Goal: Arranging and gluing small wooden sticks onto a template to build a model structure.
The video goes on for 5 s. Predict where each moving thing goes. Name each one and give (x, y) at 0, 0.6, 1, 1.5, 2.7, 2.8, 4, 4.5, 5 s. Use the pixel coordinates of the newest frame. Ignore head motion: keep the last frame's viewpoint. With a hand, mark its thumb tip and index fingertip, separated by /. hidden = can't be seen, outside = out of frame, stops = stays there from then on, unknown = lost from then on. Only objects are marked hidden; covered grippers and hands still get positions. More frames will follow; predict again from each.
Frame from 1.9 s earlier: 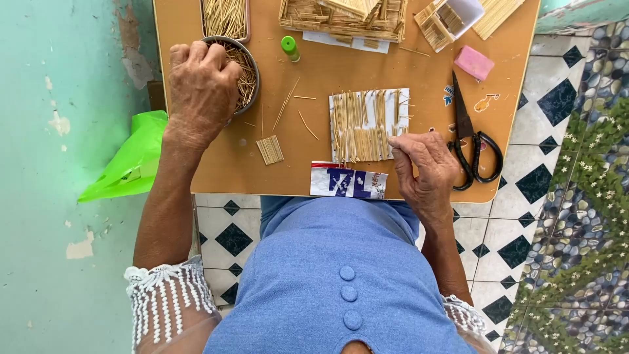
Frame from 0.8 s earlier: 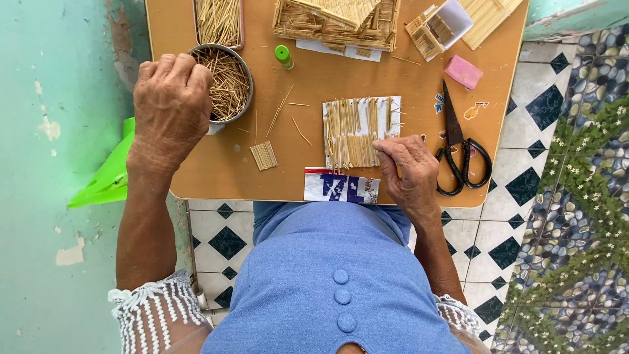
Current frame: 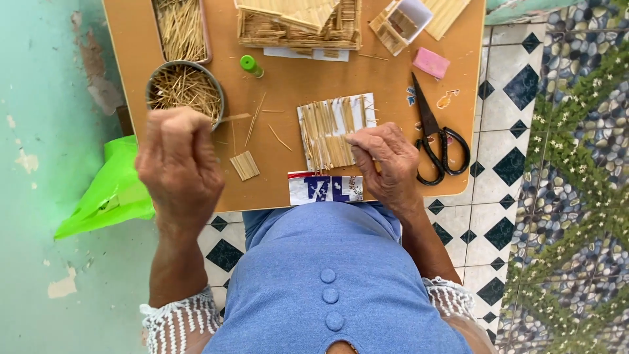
thin wooden stick: (234, 118) (316, 146) (313, 135) (312, 138) (305, 130) (305, 130) (333, 171) (332, 170) (330, 88)
left hand: (197, 119)/(205, 126) (302, 141)/(302, 142) (291, 134)/(293, 135) (302, 134)/(300, 128) (313, 132)/(305, 125) (307, 129)/(301, 122) (315, 163)/(317, 162) (316, 173)/(321, 171) (355, 193)/(336, 140)
right hand: (351, 145)/(349, 137) (324, 145)/(327, 142) (331, 141)/(337, 144) (323, 133)/(328, 132) (320, 155)/(327, 163) (328, 150)/(334, 158) (344, 169)/(351, 173) (346, 159)/(348, 163) (336, 63)/(345, 71)

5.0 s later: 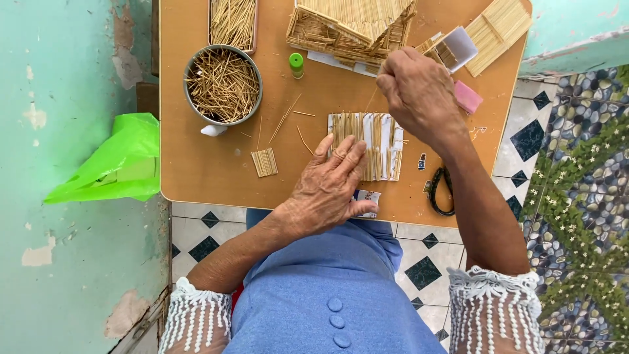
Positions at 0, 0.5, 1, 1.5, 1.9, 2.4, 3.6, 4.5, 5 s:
thin wooden stick: (371, 99) (360, 106) (359, 112) (359, 116) (358, 120) hidden hidden hidden hidden
left hand: (378, 208)/(367, 151) (376, 198)/(360, 150) (373, 194)/(356, 149) (374, 192)/(356, 148) (375, 191)/(357, 148) (370, 188)/(356, 147) (367, 183)/(359, 145) stops
right hand: (384, 76)/(390, 86) (360, 77)/(370, 81) (366, 78)/(371, 90) (372, 86)/(377, 97) (364, 98)/(368, 98) (367, 98)/(369, 103) (359, 106)/(367, 101) (368, 102)/(370, 100) (366, 90)/(369, 103)

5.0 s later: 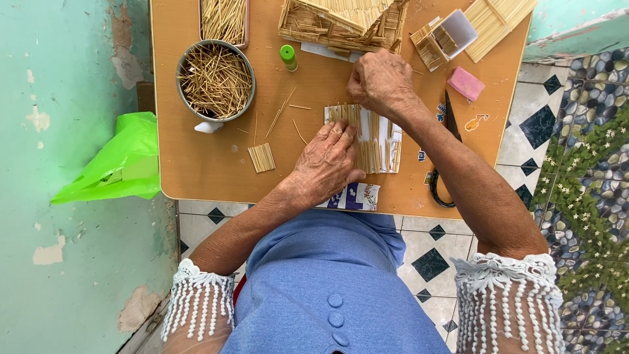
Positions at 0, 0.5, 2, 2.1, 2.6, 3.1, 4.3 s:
right hand: (362, 80)/(366, 93) (364, 85)/(361, 94) (361, 92)/(361, 97) (364, 91)/(362, 96) (355, 95)/(362, 93) (360, 96)/(367, 100) (369, 97)/(372, 97)

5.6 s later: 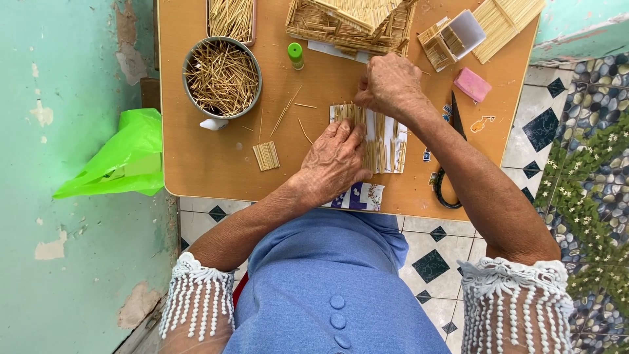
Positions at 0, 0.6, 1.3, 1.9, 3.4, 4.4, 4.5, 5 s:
left hand: (369, 169)/(361, 140) (368, 169)/(359, 138) (373, 170)/(360, 140) (374, 172)/(362, 137) (380, 182)/(363, 138) (384, 183)/(366, 141) (386, 183)/(365, 141) (385, 177)/(365, 139)
right hand: (370, 96)/(369, 101) (367, 94)/(380, 102) (367, 94)/(372, 107) (375, 100)/(367, 99) (390, 134)/(379, 128) (369, 139)/(367, 130) (365, 138)/(368, 132) (366, 134)/(365, 125)

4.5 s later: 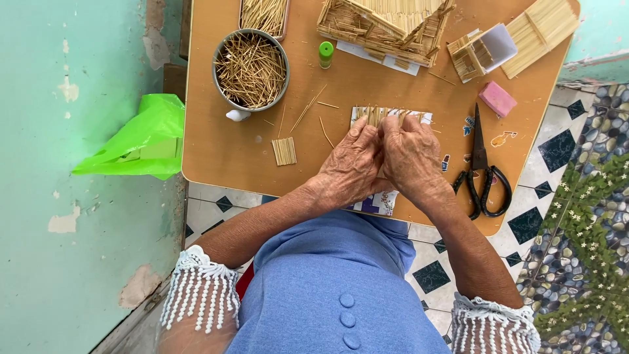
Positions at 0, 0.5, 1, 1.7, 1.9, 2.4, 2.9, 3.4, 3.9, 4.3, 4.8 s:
long thin wooden stick: (313, 99) (313, 99) (313, 99) hidden hidden hidden hidden (330, 110) (333, 112) (328, 110) (319, 108)
left hand: (401, 189)/(384, 146) (401, 184)/(385, 144) (360, 137)/(361, 128) (323, 99)/(328, 102) (323, 96)/(328, 104) (326, 120)/(328, 95) (331, 111)/(327, 101) (327, 117)/(320, 106) (325, 114)/(322, 106) (322, 96)/(332, 99) (349, 108)/(350, 99)
right hand: (385, 143)/(389, 137) (386, 139)/(386, 130) (402, 132)/(391, 127) (461, 139)/(457, 135) (458, 144)/(456, 138) (457, 148)/(455, 141) (455, 151)/(453, 145) (446, 148)/(442, 149) (457, 152)/(453, 148) (451, 144)/(447, 139) (356, 99)/(366, 95)

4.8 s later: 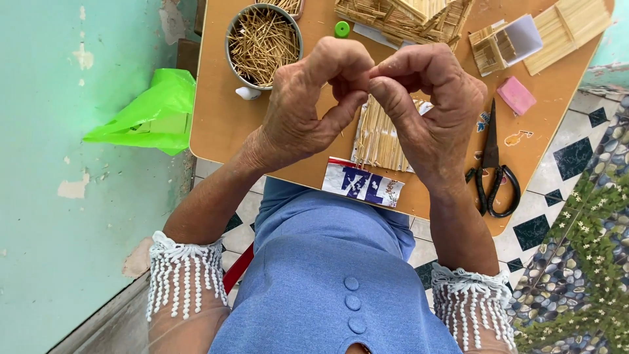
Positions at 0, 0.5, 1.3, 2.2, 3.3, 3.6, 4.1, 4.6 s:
short wooden stick: hidden (365, 81) (368, 90) (375, 90) hidden hidden hidden hidden
long thin wooden stick: (333, 89) (319, 81) (319, 81) (319, 81) (319, 81) (319, 81) (314, 89) (313, 105)
left hand: (364, 86)/(366, 74) (333, 96)/(336, 88) (317, 107)/(314, 97) (343, 81)/(332, 80) (314, 100)/(313, 105) (307, 103)/(305, 107) (309, 106)/(308, 111) (333, 110)/(331, 110)
right hand: (372, 75)/(383, 73) (372, 72)/(377, 72) (374, 78)/(383, 78) (379, 80)/(389, 82) (339, 75)/(346, 74) (341, 68)/(353, 74) (348, 83)/(355, 86) (343, 108)/(343, 104)

